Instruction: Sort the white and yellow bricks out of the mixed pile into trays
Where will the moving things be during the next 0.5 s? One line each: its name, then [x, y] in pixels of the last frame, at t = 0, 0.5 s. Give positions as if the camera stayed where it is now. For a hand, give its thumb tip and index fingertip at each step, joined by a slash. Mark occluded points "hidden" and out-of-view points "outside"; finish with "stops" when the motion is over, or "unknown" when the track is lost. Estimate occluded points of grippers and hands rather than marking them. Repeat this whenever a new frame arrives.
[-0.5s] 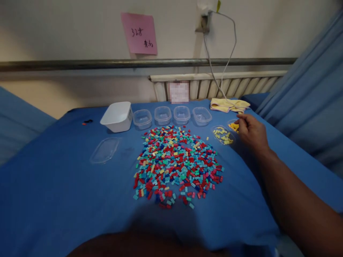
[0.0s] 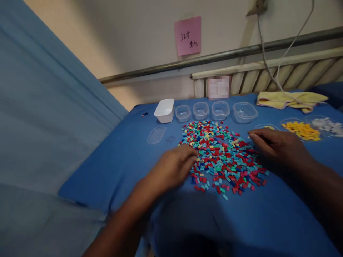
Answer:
left hand: [198, 165]/[200, 166] [176, 162]/[179, 161]

